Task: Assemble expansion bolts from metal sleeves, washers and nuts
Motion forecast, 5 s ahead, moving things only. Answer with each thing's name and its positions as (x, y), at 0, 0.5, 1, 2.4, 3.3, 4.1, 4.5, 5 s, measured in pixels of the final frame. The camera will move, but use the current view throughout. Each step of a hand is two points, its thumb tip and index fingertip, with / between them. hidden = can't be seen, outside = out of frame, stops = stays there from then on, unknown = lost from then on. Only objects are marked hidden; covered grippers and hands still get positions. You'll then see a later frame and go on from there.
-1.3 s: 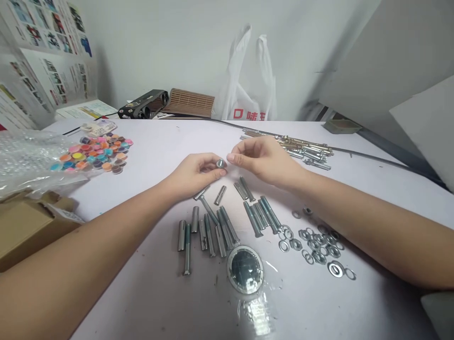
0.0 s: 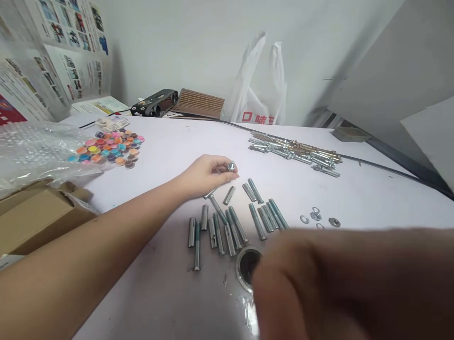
silver bolt with sleeve: (231, 166) (232, 166) (234, 165) (228, 165) (228, 166) (229, 171) (261, 149) (259, 148)
hex nut: (316, 216) (316, 216) (323, 215) (232, 164) (230, 166) hidden hidden hidden
left hand: (239, 177)/(238, 177) (240, 177)/(238, 177) (243, 177)/(238, 177) (239, 178)/(231, 181) (239, 179)/(238, 179) (236, 176)/(243, 173) (230, 155)/(230, 166) (230, 155)/(230, 167)

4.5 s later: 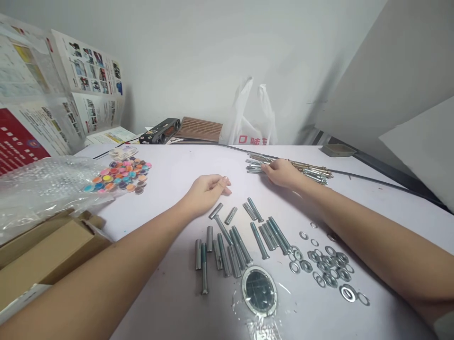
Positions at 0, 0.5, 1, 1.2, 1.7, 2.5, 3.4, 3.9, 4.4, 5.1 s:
metal sleeve: (231, 215) (231, 215) (231, 215) (233, 216) (233, 198) (231, 186) (227, 186) (228, 181) (233, 191) (227, 190)
threaded bolt: (259, 240) (259, 240) (259, 240) (259, 240) (259, 240) (257, 238) (232, 203) (235, 197) (236, 193) (230, 189)
left hand: (230, 178)/(231, 186) (230, 178)/(230, 188) (224, 192)/(224, 198) (219, 193)/(222, 199) (232, 200)/(236, 198) (228, 182)/(228, 189) (235, 189)/(231, 191) (236, 183)/(231, 188) (239, 197)/(234, 200) (233, 199)/(227, 200)
right hand: (261, 165)/(268, 179) (258, 173)/(266, 172) (240, 214)/(236, 208) (237, 223)/(236, 219) (236, 204)/(245, 209) (250, 232)/(271, 230) (234, 205)/(248, 209) (235, 206)/(249, 209) (234, 208)/(240, 209) (270, 204)/(274, 203)

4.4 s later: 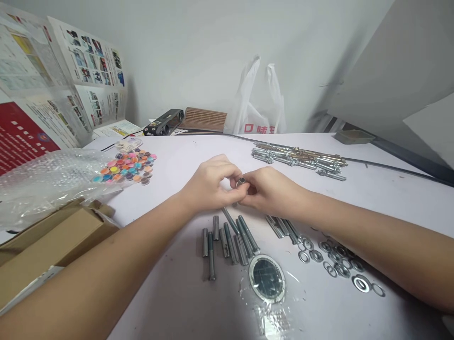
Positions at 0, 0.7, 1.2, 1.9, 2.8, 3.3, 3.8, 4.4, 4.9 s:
small metal washer: (314, 226) (314, 226) (319, 221) (242, 177) hidden hidden hidden hidden hidden
flat metal washer: hidden (302, 245) (302, 245) (302, 245) (301, 244) (300, 230) (239, 176) (238, 183) (234, 181)
left hand: (245, 186)/(240, 189) (239, 189)/(233, 190) (240, 190)/(232, 190) (241, 193)/(235, 193) (242, 193)/(233, 193) (241, 193)/(235, 193) (241, 192)/(236, 193) (241, 193)/(235, 193) (239, 193)/(230, 192)
right hand: (241, 198)/(246, 199) (278, 193)/(283, 193) (316, 226)/(328, 229) (239, 174)/(253, 183) (305, 248)/(309, 251) (303, 237)/(315, 245) (238, 174)/(251, 182) (245, 166)/(252, 173) (334, 219)/(339, 217)

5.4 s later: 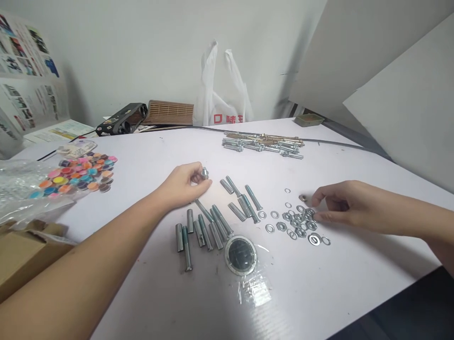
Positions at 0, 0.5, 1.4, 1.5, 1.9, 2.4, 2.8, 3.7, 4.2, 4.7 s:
metal sleeve: (202, 175) (203, 175) (203, 174) (202, 173) (202, 174) (202, 176) (206, 180) (213, 167) (246, 148) (244, 147)
threaded bolt: (205, 172) (206, 173) (205, 172) (204, 171) (204, 172) (206, 172) (207, 178) (215, 163) (248, 148) (246, 147)
hex nut: (304, 203) (300, 196) (205, 169) (204, 169) (204, 170) (207, 172) (210, 177) (219, 152) hidden hidden
left hand: (210, 183)/(201, 184) (210, 184)/(202, 185) (209, 183)/(204, 185) (209, 183)/(204, 186) (209, 182)/(204, 185) (210, 183)/(206, 184) (211, 184)/(206, 185) (211, 179)/(211, 168) (207, 167)/(210, 168) (196, 161)/(210, 170)

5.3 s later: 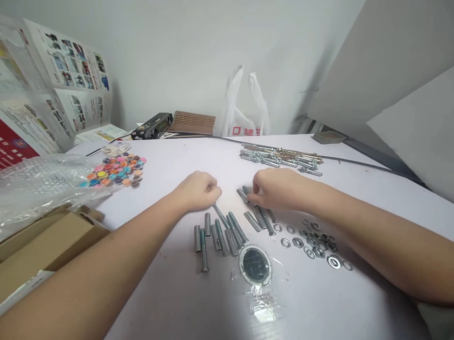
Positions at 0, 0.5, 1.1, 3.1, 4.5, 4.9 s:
metal sleeve: (211, 189) (215, 186) (220, 167) (235, 187) (225, 180) (225, 180)
threaded bolt: (248, 194) (247, 196) (224, 182) (239, 183) (229, 178) (228, 178)
flat metal washer: (277, 228) (277, 228) hidden hidden (243, 178) (230, 177)
left hand: (216, 190)/(206, 196) (221, 179)/(211, 193) (223, 159)/(229, 173) (236, 192)/(235, 194) (229, 186)/(233, 184) (229, 186)/(234, 184)
right hand: (249, 198)/(261, 200) (243, 203)/(265, 200) (224, 196)/(241, 205) unknown

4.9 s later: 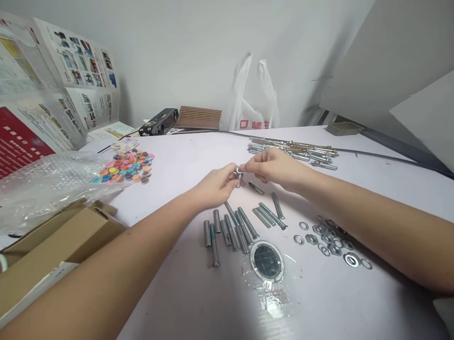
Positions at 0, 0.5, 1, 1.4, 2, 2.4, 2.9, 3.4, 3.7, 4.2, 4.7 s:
small metal washer: (320, 203) (320, 203) (314, 197) (318, 194) (240, 169) (241, 175) hidden hidden hidden hidden hidden
hex nut: (311, 239) (311, 239) (311, 239) (311, 239) (311, 239) (311, 239) (311, 239) (311, 238) (306, 244) (240, 174) (239, 173)
left hand: (238, 182)/(243, 180) (240, 183)/(243, 180) (240, 182)/(242, 181) (239, 183)/(243, 181) (238, 186)/(242, 185) (239, 187)/(245, 185) (247, 186)/(244, 178) (250, 182)/(246, 178) (249, 184)/(245, 181) stops
right hand: (240, 167)/(255, 179) (310, 191)/(321, 195) (313, 200)/(321, 203) (310, 199)/(328, 209) (238, 171)/(254, 181) (264, 183)/(284, 185) (311, 218)/(327, 222) (320, 242)/(324, 240) (323, 250)/(320, 249) (250, 178)/(247, 172) (244, 178)/(241, 174)

